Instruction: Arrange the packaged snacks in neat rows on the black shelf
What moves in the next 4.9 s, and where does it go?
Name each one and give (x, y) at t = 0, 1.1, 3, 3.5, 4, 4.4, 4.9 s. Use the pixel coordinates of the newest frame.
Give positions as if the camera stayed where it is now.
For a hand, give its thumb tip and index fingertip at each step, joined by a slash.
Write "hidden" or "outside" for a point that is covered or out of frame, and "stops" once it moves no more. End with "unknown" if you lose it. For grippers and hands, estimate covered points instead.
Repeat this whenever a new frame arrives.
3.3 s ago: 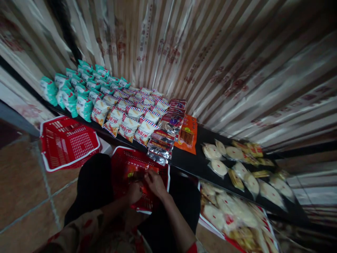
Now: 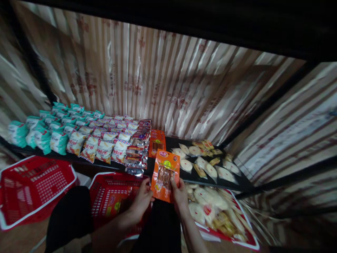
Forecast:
orange snack packet: (165, 176) (158, 151) stops
orange snack packet: (122, 204) hidden (126, 199) (124, 199) (125, 205) (123, 205) (116, 210)
left hand: (153, 190)/(150, 179) (156, 171)/(158, 162) unknown
right hand: (172, 178)/(171, 178) (163, 153)/(164, 150) (130, 201)/(128, 199) (134, 199)/(130, 197) (128, 199)/(127, 202) (116, 217)/(113, 217) (125, 206)/(126, 200)

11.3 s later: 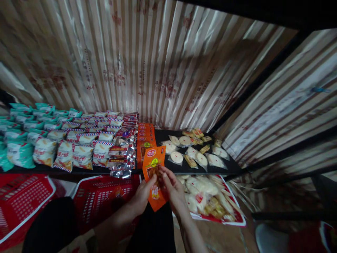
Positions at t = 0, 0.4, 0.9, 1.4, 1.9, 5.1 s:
orange snack packet: (156, 178) (155, 177) (151, 159) (149, 158) stops
orange snack packet: (121, 192) hidden hidden hidden hidden (124, 205)
left hand: (157, 176)/(159, 171) (156, 175)/(159, 174) (149, 170)/(146, 166) (147, 168)/(144, 164) (145, 168)/(141, 164) unknown
right hand: (164, 173)/(161, 167) (162, 172)/(164, 162) (158, 157)/(156, 154) (157, 157)/(155, 153) (145, 151)/(146, 146) (119, 200)/(117, 204)

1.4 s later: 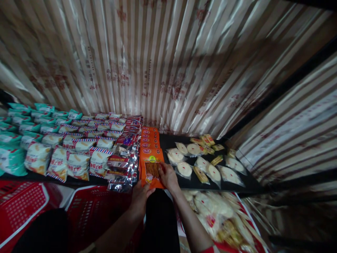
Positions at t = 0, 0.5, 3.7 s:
right hand: (161, 168)/(159, 163) (148, 161)/(150, 154) (115, 224)/(113, 228)

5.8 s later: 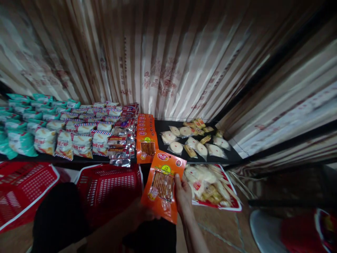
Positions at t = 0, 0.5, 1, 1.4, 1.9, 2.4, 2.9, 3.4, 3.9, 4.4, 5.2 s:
orange snack packet: (163, 186) (168, 169) (151, 154) (150, 155) (149, 156) (149, 157) stops
right hand: (176, 175)/(172, 176) (176, 158)/(172, 164) (157, 142)/(157, 150) (156, 146)/(160, 142) (152, 146)/(149, 141) (152, 147)/(150, 142) (153, 146)/(151, 143) (153, 146)/(151, 143) (153, 144)/(150, 139) (153, 145)/(149, 139) (156, 122)/(153, 119)

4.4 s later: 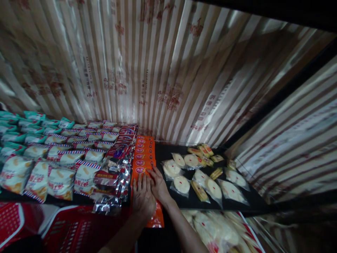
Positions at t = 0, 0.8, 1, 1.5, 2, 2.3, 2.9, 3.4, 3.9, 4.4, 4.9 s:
right hand: (151, 179)/(147, 170) (156, 147)/(153, 143) (156, 146)/(154, 142) (155, 144)/(154, 143) (155, 144)/(154, 144) (155, 143)/(154, 143) (154, 144)/(154, 144) (155, 144)/(154, 143) (156, 144)/(156, 144) (155, 144)/(155, 143) (160, 147)/(157, 144)

